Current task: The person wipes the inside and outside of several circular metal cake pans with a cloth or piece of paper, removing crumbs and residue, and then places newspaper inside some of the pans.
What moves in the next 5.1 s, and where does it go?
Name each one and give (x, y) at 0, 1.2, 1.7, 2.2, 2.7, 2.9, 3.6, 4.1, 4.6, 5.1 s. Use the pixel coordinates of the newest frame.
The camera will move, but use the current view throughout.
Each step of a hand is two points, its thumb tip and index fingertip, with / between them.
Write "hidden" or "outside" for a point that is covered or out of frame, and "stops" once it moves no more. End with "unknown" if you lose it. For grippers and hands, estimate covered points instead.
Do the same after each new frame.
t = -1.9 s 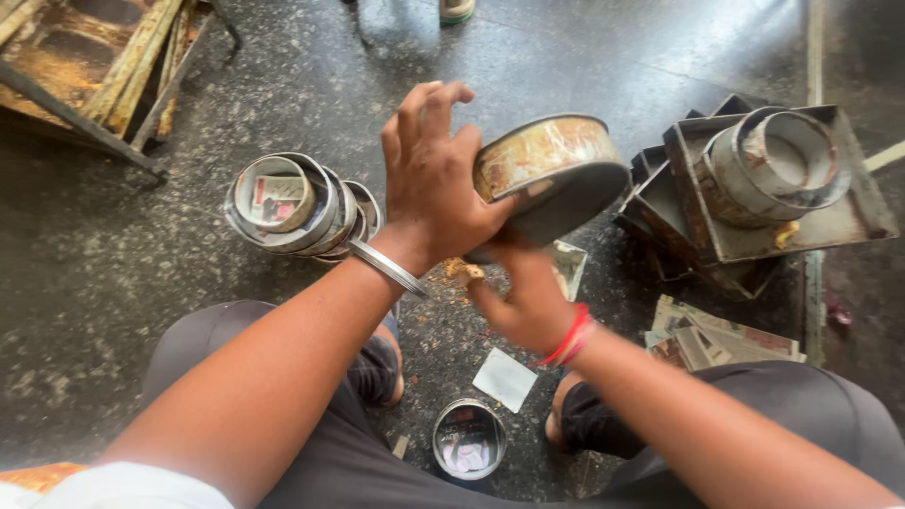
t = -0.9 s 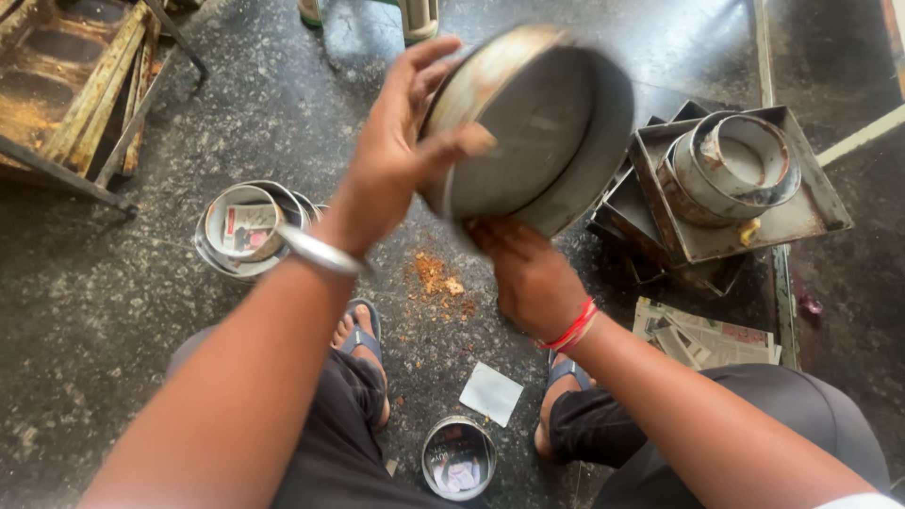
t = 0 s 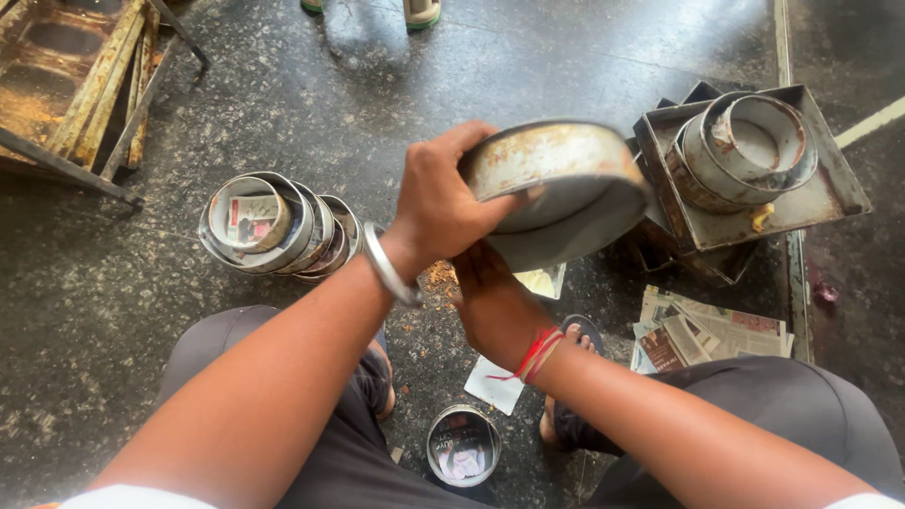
large round metal cake pan: (552, 192) (520, 196) (496, 220) (539, 127) (462, 210) (490, 192) (504, 209) (462, 199) (474, 190) (484, 184)
left hand: (529, 192)/(501, 154) (507, 186)/(476, 156) (500, 177)/(453, 159) (524, 177)/(464, 102) (451, 174)/(452, 122) (466, 169)/(455, 113) (498, 176)/(485, 138) (437, 145)/(423, 111) (422, 137)/(426, 130) (430, 133)/(436, 125)
right hand: (453, 299)/(454, 250) (486, 293)/(468, 250) (463, 307)/(453, 260) (497, 233)/(492, 221) (506, 273)/(493, 227) (454, 306)/(449, 260) (434, 320)/(438, 274) (511, 317)/(516, 276) (558, 187)/(568, 229) (501, 225)/(510, 233)

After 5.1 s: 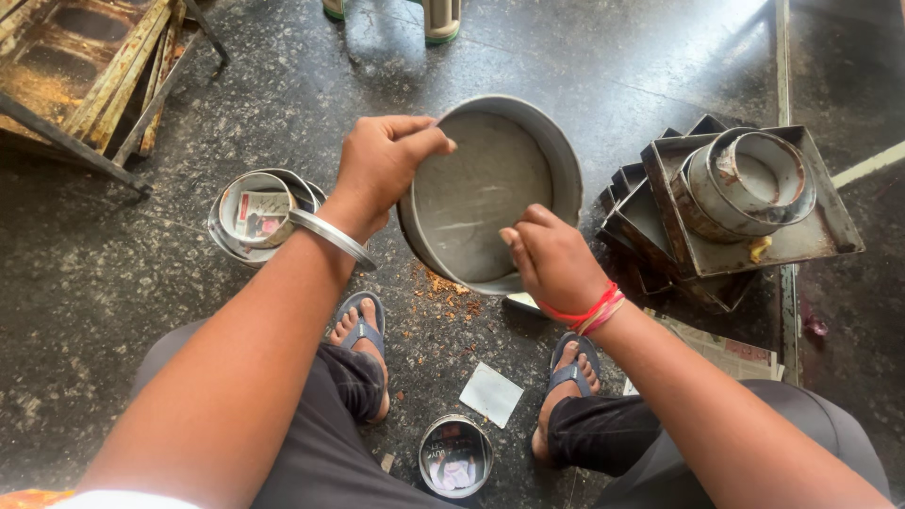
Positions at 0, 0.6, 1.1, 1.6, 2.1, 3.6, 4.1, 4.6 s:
large round metal cake pan: (491, 194) (413, 152) (434, 185) (483, 207) (482, 220) (495, 254) (485, 247) (489, 240)
left hand: (441, 141)/(447, 134) (367, 106)/(347, 68) (408, 134)/(393, 99) (463, 170)/(445, 129) (459, 176)/(444, 144) (465, 194)/(467, 188) (461, 190)/(463, 174) (469, 180)/(451, 166)
right hand: (505, 235)/(514, 244) (505, 263)/(488, 218) (443, 360)/(429, 261) (513, 309)/(511, 247) (483, 276)/(483, 228) (463, 274)/(466, 204) (461, 309)/(441, 253) (468, 276)/(478, 202)

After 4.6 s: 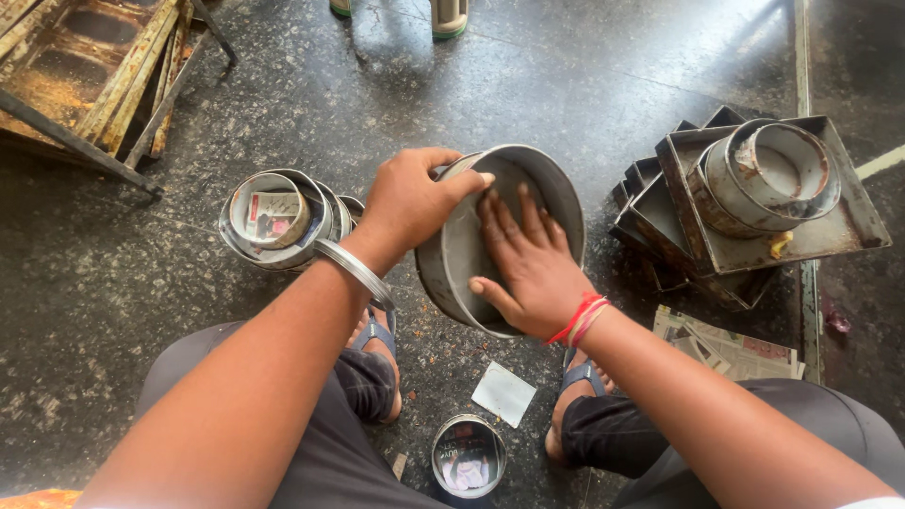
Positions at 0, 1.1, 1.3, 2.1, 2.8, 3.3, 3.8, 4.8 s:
large round metal cake pan: (501, 240) (435, 112) (447, 148) (468, 162) (476, 189) (483, 158) (519, 198) (282, 209)
left hand: (480, 179)/(462, 164) (354, 92)/(350, 66) (385, 110)/(366, 67) (438, 146)/(419, 82) (462, 173)/(445, 109) (437, 112)/(412, 70) (470, 209)/(425, 176) (570, 309)/(571, 263)
right hand: (478, 276)/(489, 201) (479, 324)/(478, 288) (505, 269)/(510, 200) (447, 331)/(434, 250) (446, 304)/(447, 217) (497, 249)/(493, 253) (562, 237)/(543, 257) (329, 256)/(334, 291)

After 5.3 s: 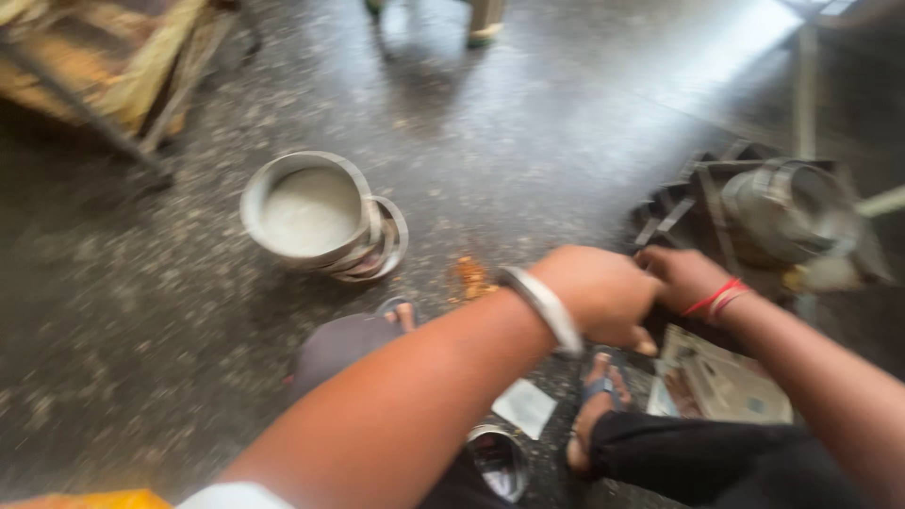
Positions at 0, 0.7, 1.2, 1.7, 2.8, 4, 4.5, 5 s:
small newspaper scrap: hidden (700, 385) (700, 385) (675, 379) (697, 342) (412, 208) (295, 168) (498, 247)
left hand: (648, 354)/(636, 307) (575, 378)/(581, 317) (623, 418)/(638, 361) (627, 413)/(644, 350) (599, 391)/(627, 361) (669, 250)/(653, 200) (669, 209)/(640, 170) (698, 253)/(673, 184)
right hand: (636, 276)/(634, 268) (767, 273)/(748, 259) (687, 380)/(687, 369) (664, 375)/(664, 372) (650, 369)/(661, 365) (441, 183)/(437, 176) (356, 183)/(337, 173) (635, 252)/(651, 231)

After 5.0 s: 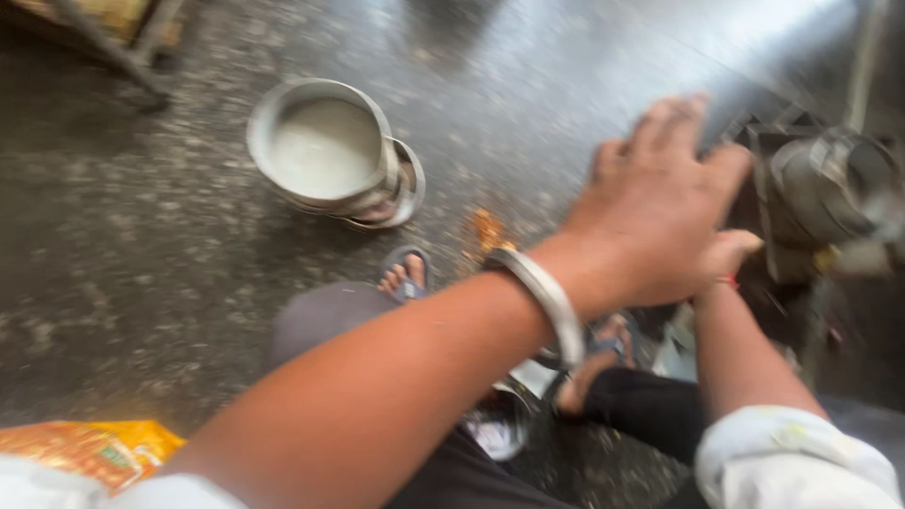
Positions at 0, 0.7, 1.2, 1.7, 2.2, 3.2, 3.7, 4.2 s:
small newspaper scrap: (512, 215) (750, 334) (762, 315) (817, 307) (817, 307) hidden hidden hidden
newspaper sheet with red and blue print: (758, 382) (758, 382) (758, 382) (758, 382) (771, 380) (515, 181) (276, 84) (283, 112)
left hand: (753, 243)/(735, 156) (772, 362)/(811, 272) (762, 373)/(792, 293) (741, 400)/(771, 324) (742, 404)/(766, 332) (683, 388)/(684, 323) (666, 198)/(696, 130) (673, 221)/(688, 139)
right hand: (651, 227)/(672, 206) (661, 367)/(706, 344) (669, 364)/(713, 360) (687, 400)/(682, 408) (697, 398)/(692, 408) (520, 165)/(521, 154) (318, 143)/(305, 140) (325, 175)/(318, 170)

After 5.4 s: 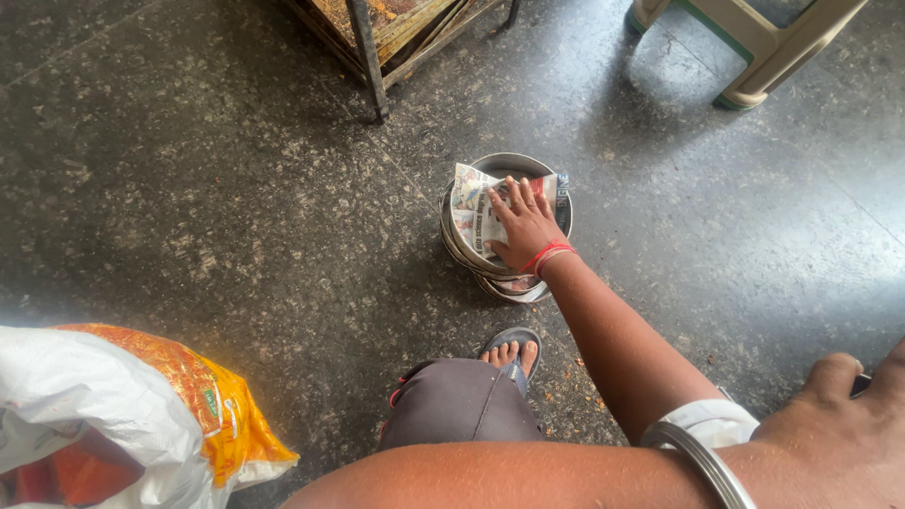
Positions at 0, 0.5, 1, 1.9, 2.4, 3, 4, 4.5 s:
newspaper sheet with red and blue print: (502, 212) (503, 216) (504, 220) (498, 230) (497, 230) (497, 230) (500, 240) (495, 224)
right hand: (487, 248)/(489, 189) (498, 244)/(482, 217) (511, 262)/(485, 211) (512, 194)/(524, 192) (520, 198)/(518, 194) (502, 182)/(508, 192) (510, 229)/(501, 216) (506, 183)/(507, 177)

